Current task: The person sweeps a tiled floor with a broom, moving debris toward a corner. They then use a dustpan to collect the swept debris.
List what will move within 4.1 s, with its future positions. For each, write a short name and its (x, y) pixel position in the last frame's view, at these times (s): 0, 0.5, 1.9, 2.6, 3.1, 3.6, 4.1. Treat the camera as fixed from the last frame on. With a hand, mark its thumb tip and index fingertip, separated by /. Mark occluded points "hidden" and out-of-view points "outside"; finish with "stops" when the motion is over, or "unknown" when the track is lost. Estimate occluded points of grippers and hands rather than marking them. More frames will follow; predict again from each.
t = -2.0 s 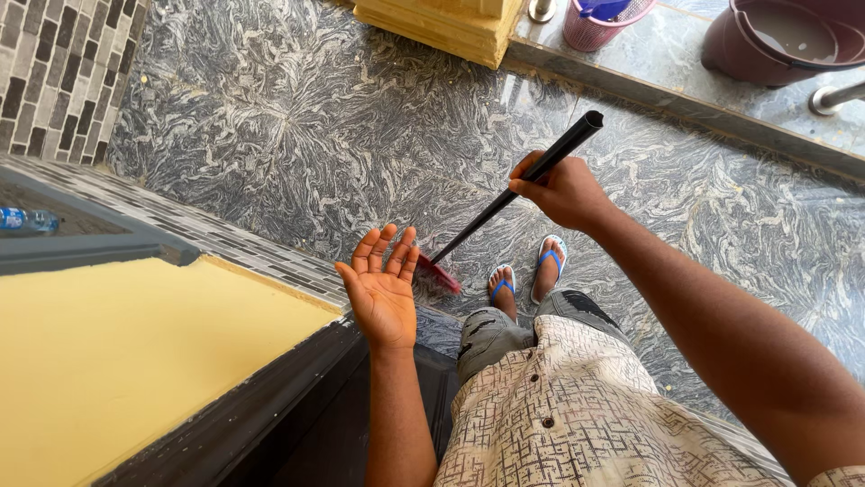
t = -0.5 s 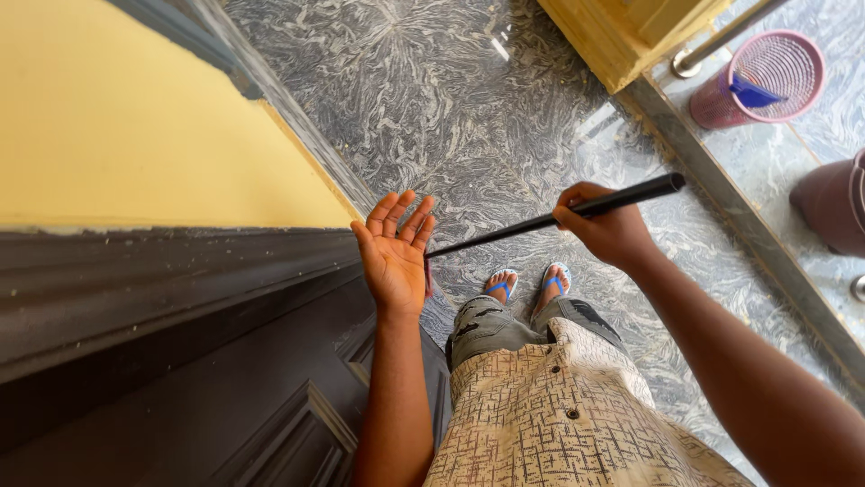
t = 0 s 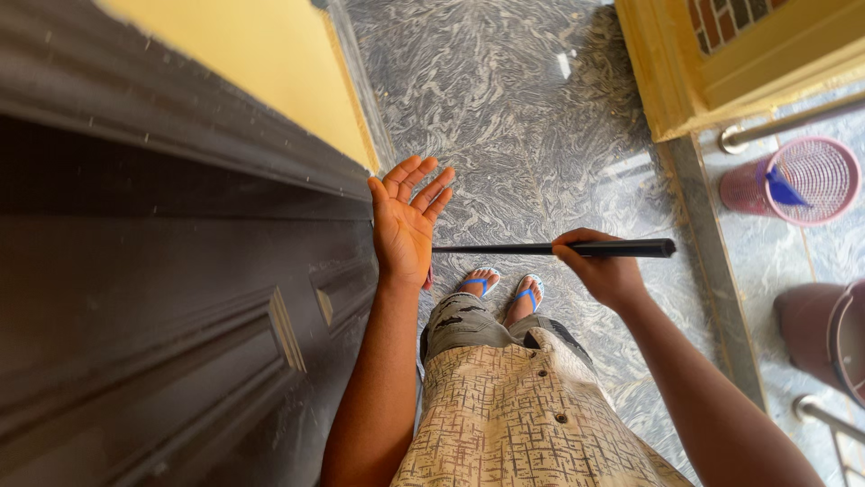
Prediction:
red broom with black handle: (530, 249) (516, 267) (540, 264) (525, 275) (502, 286) (523, 271) (478, 277)
left hand: (369, 183)/(416, 160) (362, 282)/(400, 239) (320, 331)/(364, 287) (302, 341)/(348, 294) (299, 337)/(344, 294) (306, 328)/(349, 287) (299, 328)/(343, 285)
right hand: (558, 253)/(558, 247) (549, 269)/(548, 262) (571, 264)/(576, 256) (552, 270)/(554, 262) (541, 287)/(540, 276) (549, 273)/(551, 262) (514, 276)/(511, 267)

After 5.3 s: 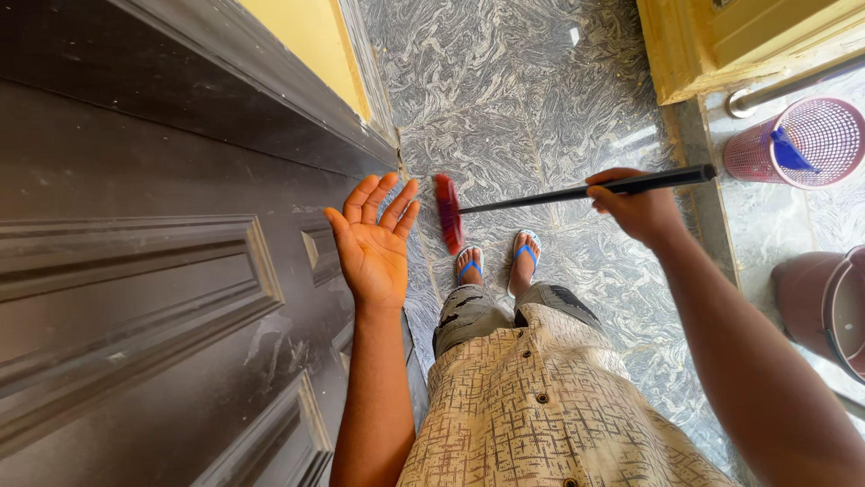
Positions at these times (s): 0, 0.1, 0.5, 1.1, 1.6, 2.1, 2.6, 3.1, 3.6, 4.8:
red broom with black handle: (557, 196) (575, 185) (589, 156) (615, 145) (538, 126) (526, 80) (515, 109) (642, 149) (693, 155) (801, 257)
left hand: (326, 213)/(373, 178) (333, 213)/(380, 178) (365, 215)/(406, 176) (394, 191)/(433, 151) (334, 148)/(381, 112) (266, 87)/(320, 58) (287, 65)/(343, 44) (379, 19)/(437, 20) (445, 33)/(500, 36) (673, 142)/(706, 146)
right hand: (591, 193)/(591, 183) (609, 180)/(608, 171) (629, 146)/(625, 142) (656, 138)/(655, 130) (575, 118)/(573, 114) (556, 68)/(557, 67) (551, 113)/(551, 110) (688, 154)/(690, 148) (734, 165)/(736, 161) (842, 277)/(836, 274)

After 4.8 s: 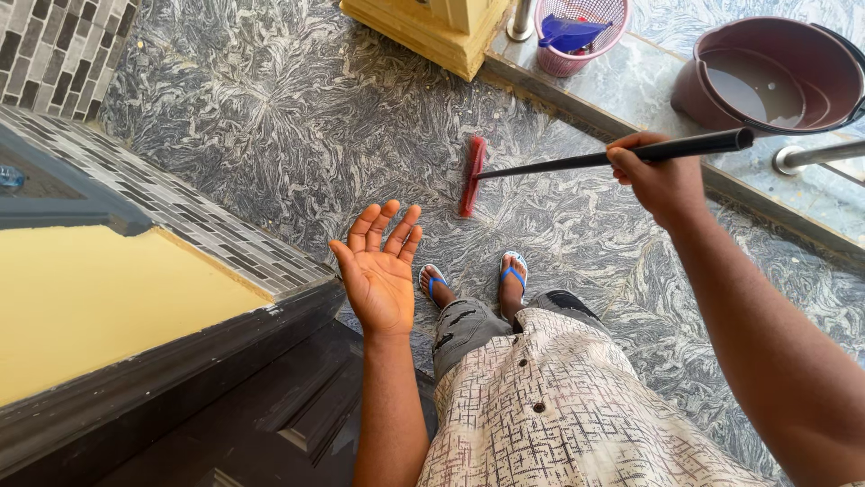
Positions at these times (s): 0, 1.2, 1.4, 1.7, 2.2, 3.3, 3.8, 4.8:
red broom with black handle: (574, 162) (521, 157) (457, 165) (452, 140) (554, 142) (564, 159) (658, 250) (666, 269)
left hand: (332, 244)/(376, 208) (320, 200)/(368, 170) (277, 187)/(325, 157) (234, 141)/(286, 120) (290, 55)/(350, 51) (340, 60)/(398, 63) (456, 99)/(510, 104) (486, 165)/(537, 164)
right hand: (611, 154)/(610, 151) (555, 152)/(555, 146) (486, 167)/(486, 162) (478, 137)/(480, 133) (596, 142)/(600, 141) (591, 180)/(594, 176) (700, 272)/(698, 270) (697, 290)/(698, 281)

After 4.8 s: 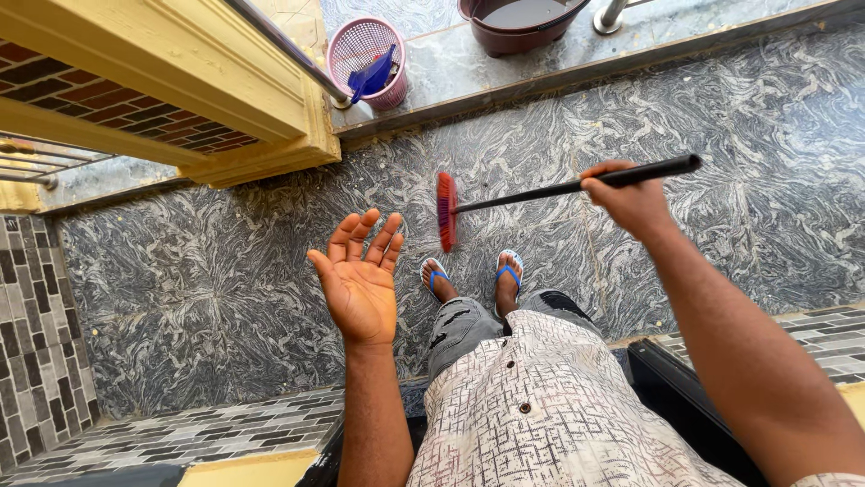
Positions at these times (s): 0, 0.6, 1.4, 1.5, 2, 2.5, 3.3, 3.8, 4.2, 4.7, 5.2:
red broom with black handle: (551, 191) (520, 188) (623, 209) (610, 211) (601, 201) (583, 186) (578, 150) (506, 142) (368, 146) (427, 118) (517, 150)
left hand: (307, 253)/(354, 216) (310, 237)/(358, 205) (377, 206)/(428, 183) (377, 208)/(428, 184) (361, 224)/(409, 196) (357, 223)/(404, 195) (340, 221)/(386, 191) (266, 175)/(315, 150) (155, 128)/(214, 104) (170, 90)/(232, 80) (222, 55)/(283, 55)
right hand: (584, 187)/(581, 180) (562, 189)/(560, 184) (676, 219)/(671, 211) (661, 220)/(656, 211) (640, 200)/(636, 188) (623, 181)/(616, 171) (609, 143)/(607, 133) (552, 138)/(549, 131) (393, 147)/(393, 144) (456, 125)/(459, 119) (550, 169)/(553, 169)

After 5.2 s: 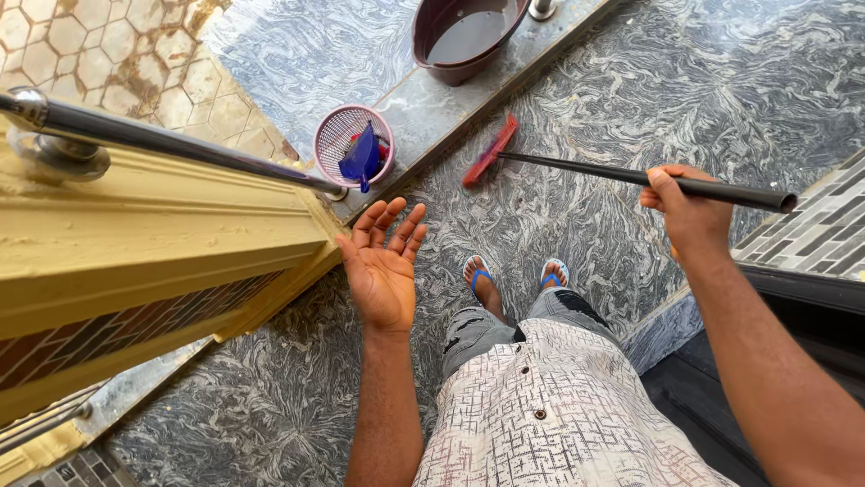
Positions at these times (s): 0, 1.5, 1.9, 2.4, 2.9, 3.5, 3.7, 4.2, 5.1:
red broom with black handle: (605, 172) (629, 214) (604, 192) (587, 188) (557, 185) (565, 171) (597, 170) (629, 121) (688, 36)
left hand: (336, 237)/(381, 204) (449, 294)/(484, 254) (435, 257)/(475, 224) (336, 156)/(392, 141) (325, 130)/(381, 121) (393, 96)/(449, 96) (411, 88)/(464, 88) (472, 37)/(522, 42) outside
right hand: (655, 175)/(654, 173) (667, 229)/(657, 222) (640, 217)/(633, 205) (626, 199)/(618, 191) (597, 205)/(590, 197) (600, 203)/(595, 196) (629, 188)/(623, 183) (669, 146)/(661, 140) (725, 45)/(721, 52)

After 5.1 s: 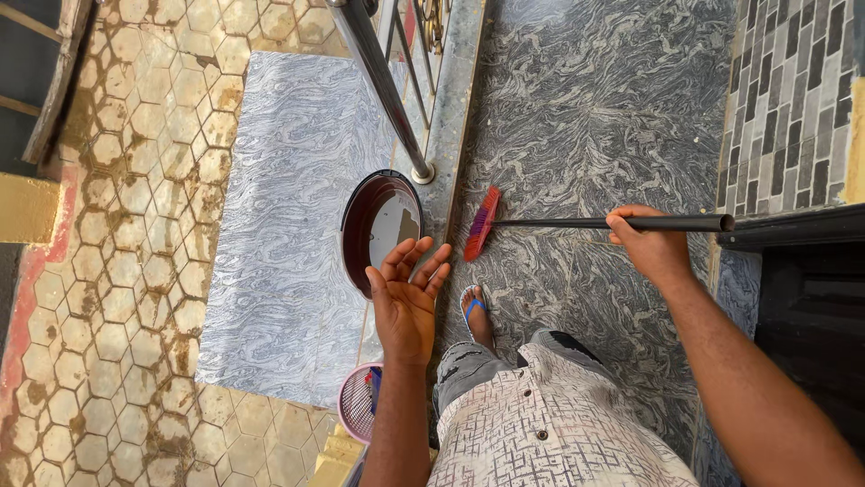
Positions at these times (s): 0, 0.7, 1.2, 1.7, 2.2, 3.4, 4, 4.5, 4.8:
red broom with black handle: (578, 223) (573, 179) (581, 128) (606, 79) (640, 61) outside outside outside outside
left hand: (366, 269)/(411, 242) (343, 213)/(388, 193) (404, 98)/(445, 87) (448, 17)/(487, 10) outside outside outside outside outside
right hand: (612, 220)/(612, 218) (598, 173)/(600, 172) (616, 120)/(607, 116) (647, 64)/(636, 74) (677, 46)/(668, 56) outside outside outside outside

